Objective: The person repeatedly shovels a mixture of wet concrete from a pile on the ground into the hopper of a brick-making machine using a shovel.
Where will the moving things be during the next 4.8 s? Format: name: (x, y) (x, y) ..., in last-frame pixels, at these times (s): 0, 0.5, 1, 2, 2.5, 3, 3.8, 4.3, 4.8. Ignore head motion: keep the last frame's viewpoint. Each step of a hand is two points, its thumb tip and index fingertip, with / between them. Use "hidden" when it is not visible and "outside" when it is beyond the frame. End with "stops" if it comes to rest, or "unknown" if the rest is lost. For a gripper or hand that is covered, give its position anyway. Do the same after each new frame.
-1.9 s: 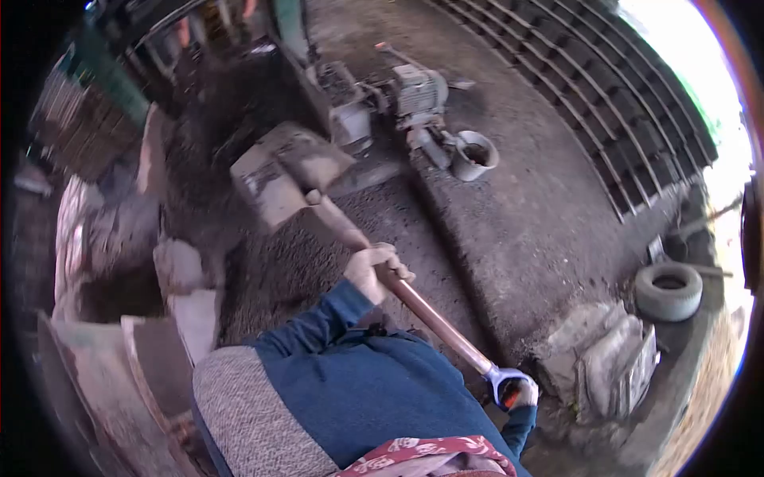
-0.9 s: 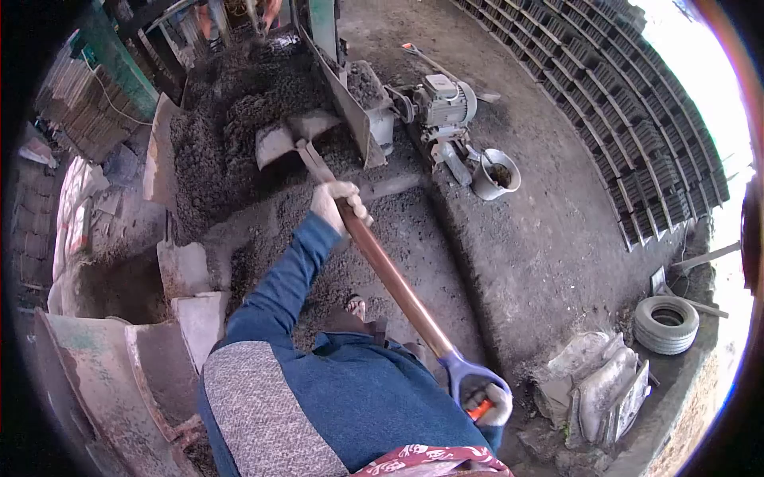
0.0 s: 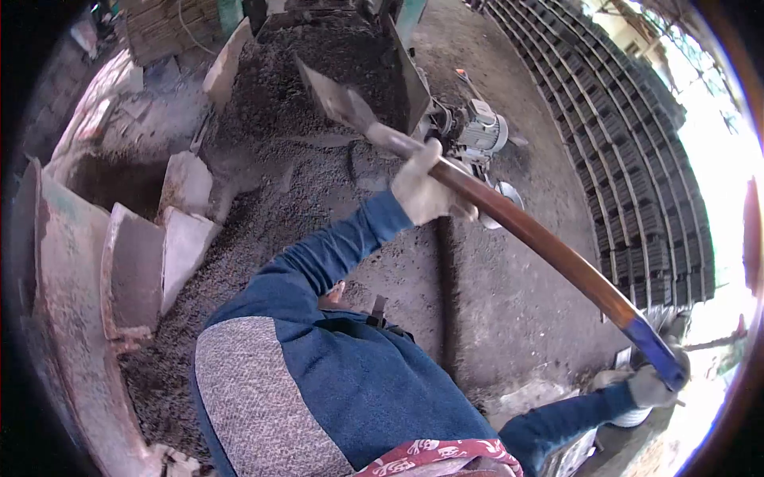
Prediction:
shovel with wooden shaft and purple grip: (460, 182) (334, 50) (375, 102) (385, 269) (347, 256) (331, 228) (364, 298) (380, 339) (403, 349)
left hand: (433, 139)/(472, 179) (301, 82)/(351, 74) (357, 67)/(363, 78) (386, 269)/(391, 277) (353, 289)/(355, 298) (327, 252)/(316, 265) (373, 306)/(370, 311) (398, 352)/(396, 358) (422, 363)/(420, 366)

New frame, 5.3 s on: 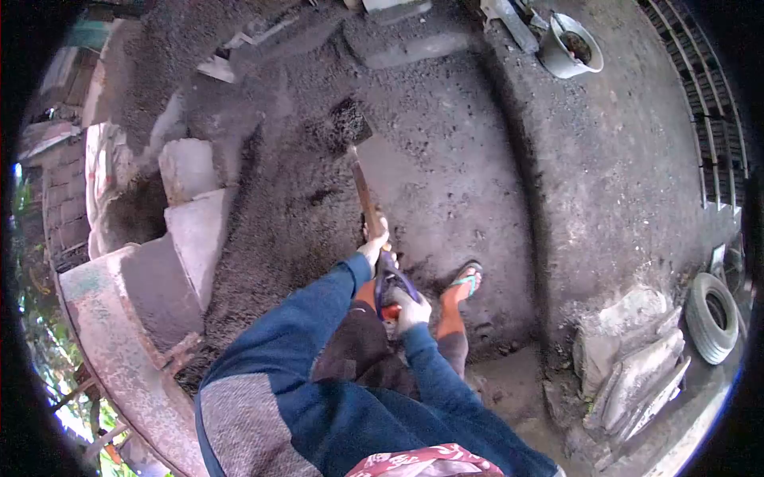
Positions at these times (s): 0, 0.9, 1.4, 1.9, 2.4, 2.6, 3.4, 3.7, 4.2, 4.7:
shovel with wooden shaft and purple grip: (368, 205) (348, 134) (394, 218) (423, 280) (460, 286) (460, 274) (363, 119) (386, 156) (463, 293) (361, 281)
left hand: (387, 230)/(388, 245) (362, 215)/(355, 216) (409, 217)/(409, 226) (459, 297)/(461, 305) (488, 298)/(490, 302) (480, 280)/(478, 288) (284, 269)/(283, 275) (349, 234)/(353, 242) (482, 290)/(484, 295) (408, 296)/(413, 297)
right hand: (400, 290)/(399, 290) (383, 205)/(385, 203) (446, 328)/(452, 326) (522, 386)/(521, 382) (539, 403)/(543, 401) (509, 389)/(512, 390) (403, 183)/(405, 184) (438, 252)/(440, 249) (526, 390)/(529, 391) (536, 348)/(536, 350)

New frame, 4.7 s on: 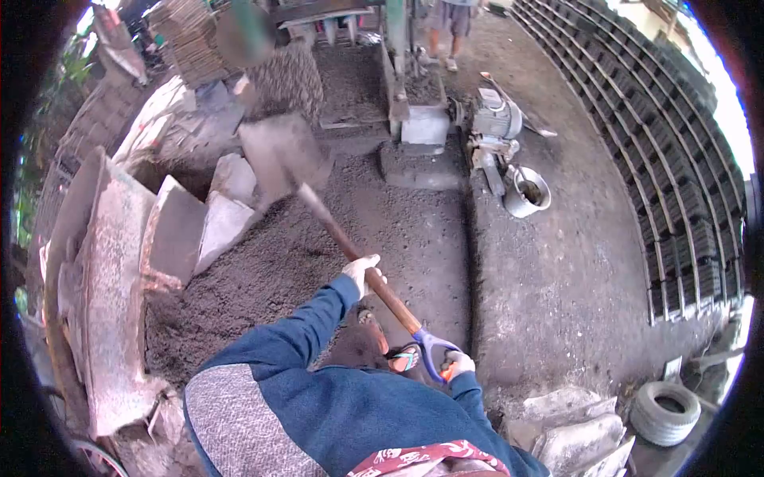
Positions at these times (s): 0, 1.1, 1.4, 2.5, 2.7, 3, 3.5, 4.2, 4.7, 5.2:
shovel with wooden shaft and purple grip: (351, 252) (347, 365) (373, 325) (370, 342) (394, 320) (384, 182) (392, 108) (406, 292) (404, 331) (404, 335)
left hand: (374, 259)/(375, 266) (311, 389)/(322, 382) (373, 310)/(381, 306) (354, 334)/(362, 333) (370, 312)/(379, 314) (388, 165)/(390, 176) (397, 101)/(397, 108) (345, 339)/(360, 332) (383, 375)/(391, 364) (382, 364)/(389, 358)
right hand: (449, 358)/(449, 361) (415, 254)/(413, 254) (484, 227)/(484, 222) (482, 275)/(480, 273) (516, 291)/(514, 289) (526, 268)/(527, 266) (466, 233)/(466, 225) (471, 212)/(468, 204) (415, 211)/(410, 207) (438, 227)/(434, 226)

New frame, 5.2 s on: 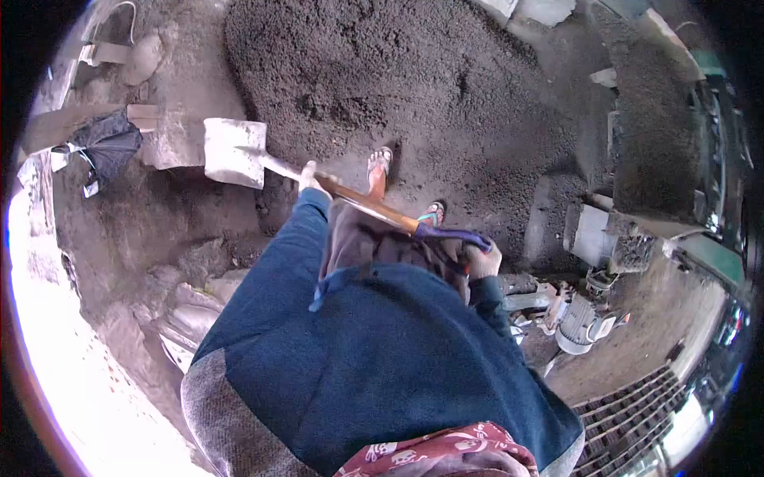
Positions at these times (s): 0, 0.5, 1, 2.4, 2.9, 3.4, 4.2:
shovel with wooden shaft and purple grip: (340, 191) (424, 234) (395, 212) (428, 127) (413, 148) (488, 182) (662, 156)
left hand: (312, 163)/(320, 171) (440, 236)/(439, 243) (410, 212)/(410, 219) (455, 100)/(447, 110) (452, 102)/(446, 126) (516, 204)/(509, 209) (676, 170)/(670, 164)
right hand: (469, 246)/(472, 241) (483, 321)/(483, 319) (459, 296)/(461, 300) (402, 310)/(416, 322) (328, 283)/(337, 287) (301, 300)/(306, 296) (533, 237)/(529, 223)

